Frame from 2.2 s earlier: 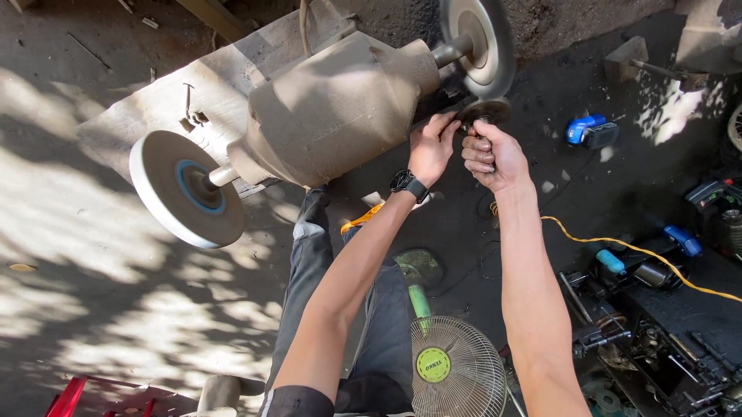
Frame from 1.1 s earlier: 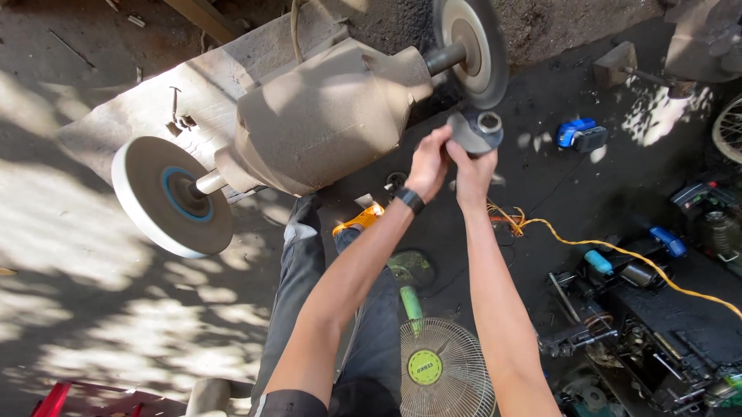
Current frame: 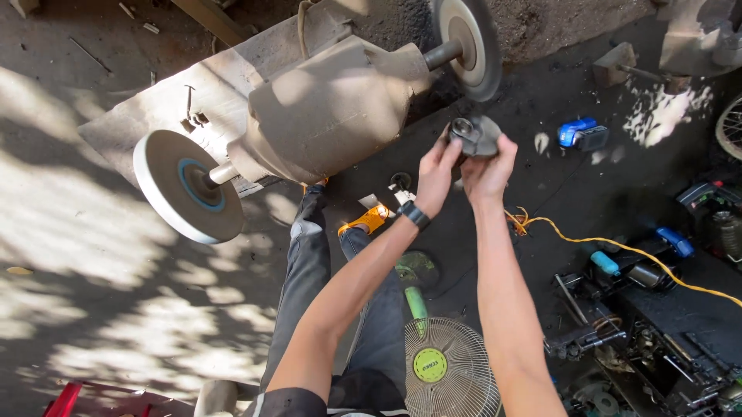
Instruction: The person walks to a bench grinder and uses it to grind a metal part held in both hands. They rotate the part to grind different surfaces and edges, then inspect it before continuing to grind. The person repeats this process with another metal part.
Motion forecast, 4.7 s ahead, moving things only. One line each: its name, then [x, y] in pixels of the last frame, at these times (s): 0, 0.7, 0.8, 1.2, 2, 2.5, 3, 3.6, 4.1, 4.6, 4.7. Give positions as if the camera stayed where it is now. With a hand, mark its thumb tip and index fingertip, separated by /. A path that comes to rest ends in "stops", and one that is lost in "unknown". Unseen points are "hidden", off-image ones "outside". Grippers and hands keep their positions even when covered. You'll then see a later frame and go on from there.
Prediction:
gray metal crankshaft half: [474, 136] [487, 141] [474, 147] [465, 116] [487, 109] [470, 120] [471, 108] [460, 133] [471, 103] [454, 127] [453, 115]
left hand: [459, 140]/[457, 125] [464, 140]/[471, 121] [446, 150]/[450, 136] [473, 146]/[451, 113] [492, 134]/[481, 101] [452, 128]/[451, 125] [449, 110]/[454, 113] [436, 126]/[450, 128] [446, 98]/[455, 103] [442, 132]/[446, 126] [445, 132]/[447, 122]
right hand: [504, 132]/[481, 122] [506, 151]/[498, 129] [473, 159]/[474, 139] [464, 125]/[474, 107] [493, 103]/[488, 98] [507, 112]/[471, 98] [507, 96]/[473, 82] [448, 143]/[458, 130] [452, 109]/[466, 95] [447, 136]/[458, 120] [452, 123]/[461, 108]

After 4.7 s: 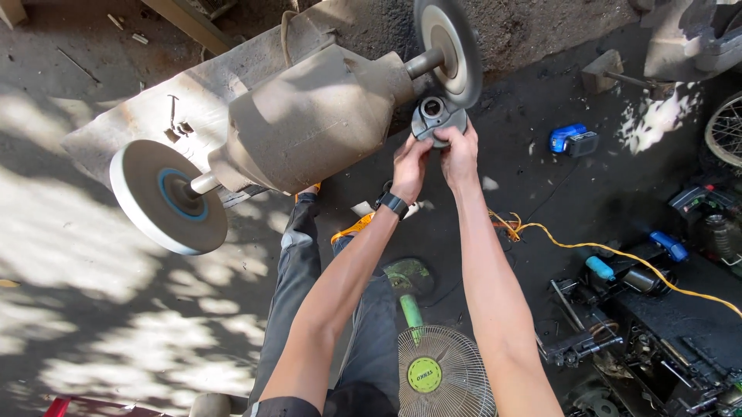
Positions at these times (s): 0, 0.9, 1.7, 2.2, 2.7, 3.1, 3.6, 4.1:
gray metal crankshaft half: [438, 120] [484, 108] [486, 104] [448, 159] [439, 270] [383, 264] [301, 279] [297, 249]
left hand: [432, 138]/[433, 128] [486, 132]/[481, 109] [477, 121]/[477, 111] [446, 190]/[437, 163] [441, 298]/[433, 276] [376, 272]/[374, 259] [289, 282]/[296, 287] [289, 248]/[295, 248]
right hand: [437, 129]/[445, 114] [493, 103]/[480, 96] [487, 103]/[489, 100] [457, 160]/[455, 148] [444, 266]/[433, 249] [405, 279]/[391, 262] [307, 175]/[332, 142] [398, 237]/[396, 232]

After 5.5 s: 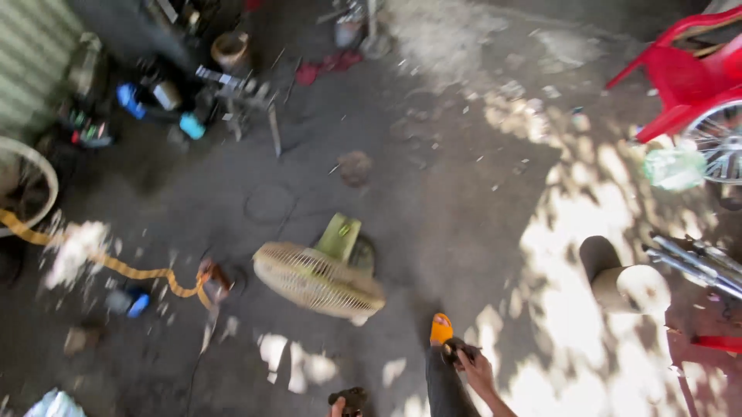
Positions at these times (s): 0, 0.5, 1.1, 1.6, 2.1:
gray metal crankshaft half: hidden [487, 219] [477, 57] outside outside
gray metal crankshaft half: [459, 352] [574, 291] [591, 153] outside outside
right hand: [458, 350]/[457, 353] [584, 288]/[577, 295] [599, 152]/[598, 152] outside outside

